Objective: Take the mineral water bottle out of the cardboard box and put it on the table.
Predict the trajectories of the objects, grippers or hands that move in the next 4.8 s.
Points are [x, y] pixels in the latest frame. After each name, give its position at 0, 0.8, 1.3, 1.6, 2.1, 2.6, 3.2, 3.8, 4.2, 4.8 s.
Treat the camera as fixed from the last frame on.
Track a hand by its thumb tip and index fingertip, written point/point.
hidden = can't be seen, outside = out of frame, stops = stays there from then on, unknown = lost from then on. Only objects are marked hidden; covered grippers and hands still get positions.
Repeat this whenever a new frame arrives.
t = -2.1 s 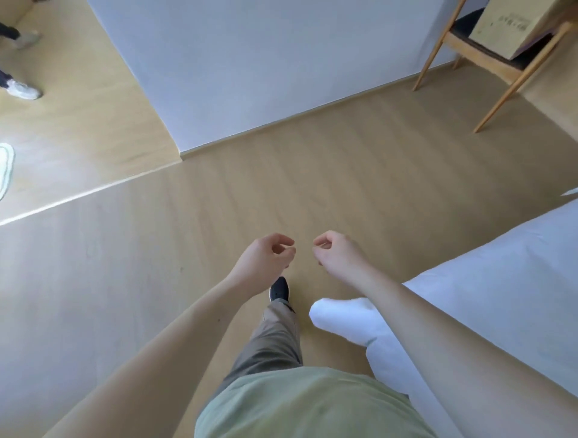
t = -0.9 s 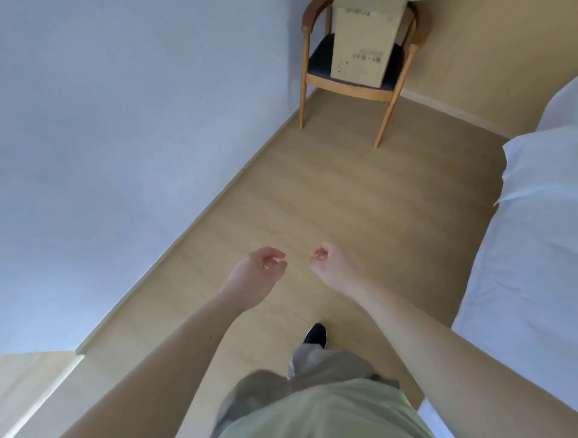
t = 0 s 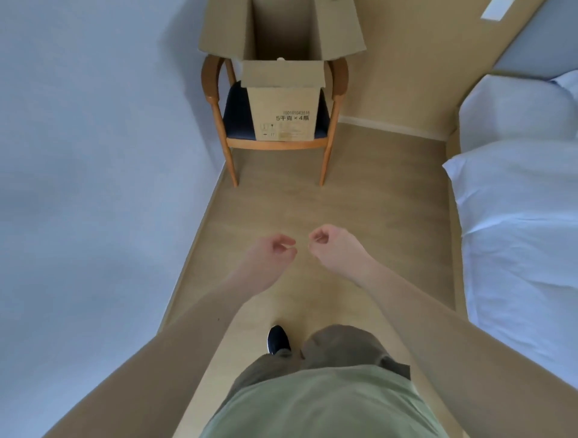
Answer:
clear water bottle with red and white label: hidden hidden hidden [263, 80] [263, 80] [263, 80] hidden hidden [274, 90] [281, 45]
left hand: [293, 249]/[296, 244] [307, 100]/[309, 101] [314, 47]/[315, 48] [311, 24]/[315, 24] [279, 6]/[280, 9] [285, 47]/[286, 49] [268, 95]/[271, 95] [270, 101]/[271, 106] [279, 86]/[277, 89] [289, 43]/[285, 48]
right hand: [312, 243]/[310, 239] [317, 104]/[315, 104] [325, 64]/[323, 63] [321, 41]/[319, 39] [302, 17]/[301, 17] [297, 35]/[297, 38] [291, 54]/[290, 59] [293, 56]/[292, 61] [293, 46]/[292, 51] [300, 29]/[300, 33]

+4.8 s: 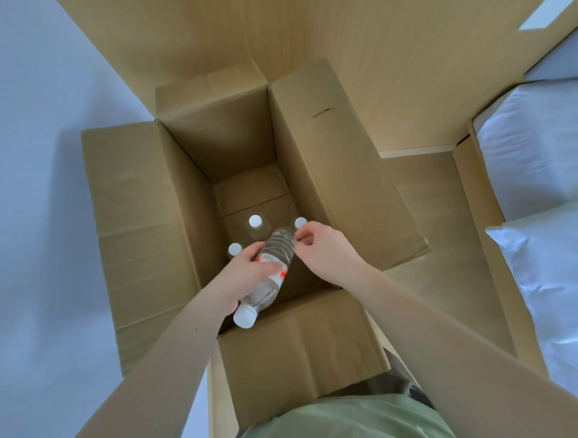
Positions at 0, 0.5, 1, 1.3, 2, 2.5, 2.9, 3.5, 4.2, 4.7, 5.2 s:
clear water bottle with red and white label: [268, 271] [297, 260] [463, 346] outside outside outside outside outside hidden hidden hidden
left hand: [282, 262]/[269, 242] [308, 255]/[301, 246] [475, 333]/[449, 307] outside/[542, 356] outside outside outside outside unknown
right hand: [297, 241]/[294, 234] [342, 240]/[337, 230] [479, 302]/[465, 285] outside/[564, 341] outside outside outside outside unknown

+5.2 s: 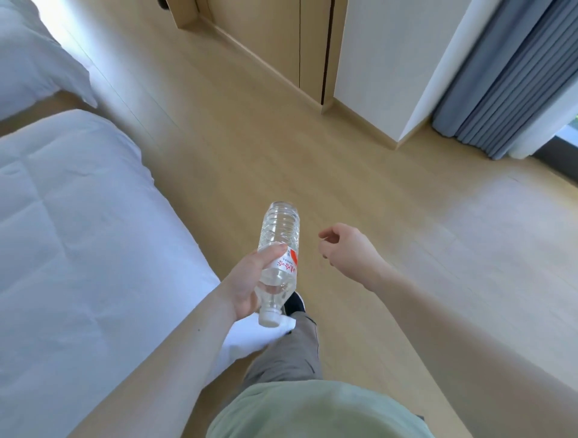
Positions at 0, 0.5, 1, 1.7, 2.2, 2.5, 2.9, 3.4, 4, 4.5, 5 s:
clear water bottle with red and white label: [277, 260] [255, 139] [239, 66] [221, 16] outside outside outside outside outside outside outside
left hand: [288, 249]/[294, 258] [262, 126]/[269, 142] [243, 48]/[248, 70] [222, 0]/[229, 22] outside outside outside outside outside outside outside
right hand: [323, 240]/[319, 236] [283, 125]/[282, 126] [261, 53]/[260, 56] [237, 11]/[236, 15] outside outside outside outside outside outside outside

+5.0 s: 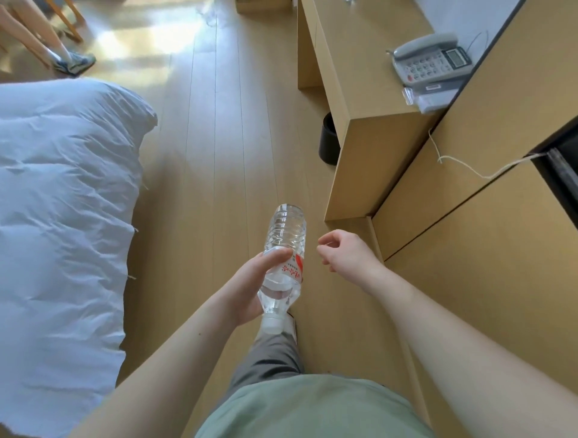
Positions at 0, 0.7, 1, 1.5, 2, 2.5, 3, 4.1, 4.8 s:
clear water bottle with red and white label: [282, 265] [254, 114] [263, 67] [272, 6] outside outside outside outside outside
left hand: [295, 257]/[302, 261] [264, 106]/[272, 121] [273, 60]/[278, 78] outside/[286, 20] outside outside outside outside outside
right hand: [319, 245]/[317, 242] [280, 115]/[282, 115] [288, 75]/[289, 75] [295, 27]/[295, 29] outside outside outside outside outside

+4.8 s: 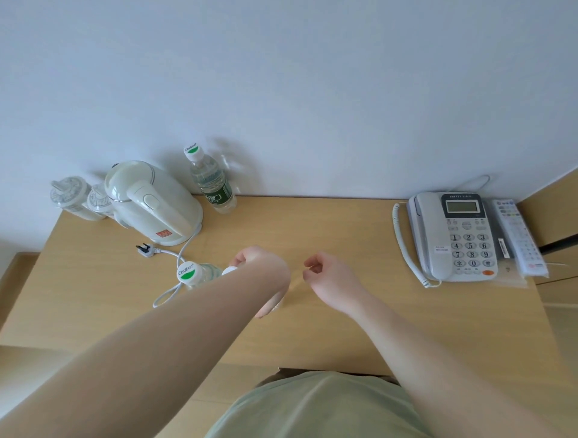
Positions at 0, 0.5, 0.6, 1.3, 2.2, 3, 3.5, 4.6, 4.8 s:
clear water bottle with red and white label: [262, 291] [271, 286] [270, 286] [250, 275] hidden hidden hidden hidden hidden
left hand: [255, 312]/[253, 298] [276, 307]/[269, 305] [281, 307]/[274, 297] [393, 291]/[398, 284] outside outside outside unknown
right hand: [307, 271]/[304, 263] [327, 278]/[322, 270] [331, 280]/[324, 272] [410, 298]/[405, 288] outside outside outside unknown

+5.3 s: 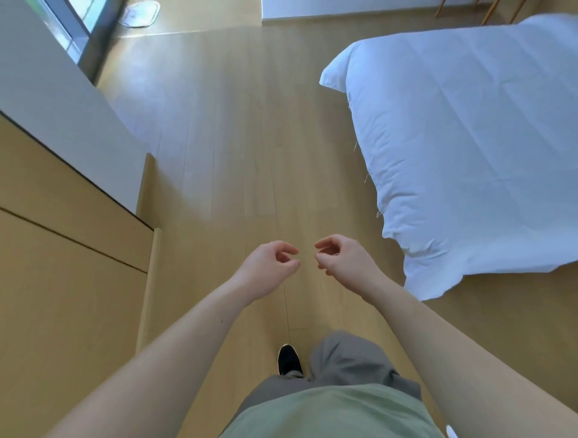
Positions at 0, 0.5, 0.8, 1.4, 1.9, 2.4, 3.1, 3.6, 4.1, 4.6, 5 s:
left hand: [299, 258]/[299, 252] [306, 140]/[306, 140] [313, 91]/[313, 92] [303, 17]/[304, 19] outside outside outside outside outside outside outside
right hand: [319, 256]/[314, 249] [319, 140]/[316, 139] [325, 94]/[322, 94] [312, 20]/[310, 21] outside outside outside outside outside outside outside

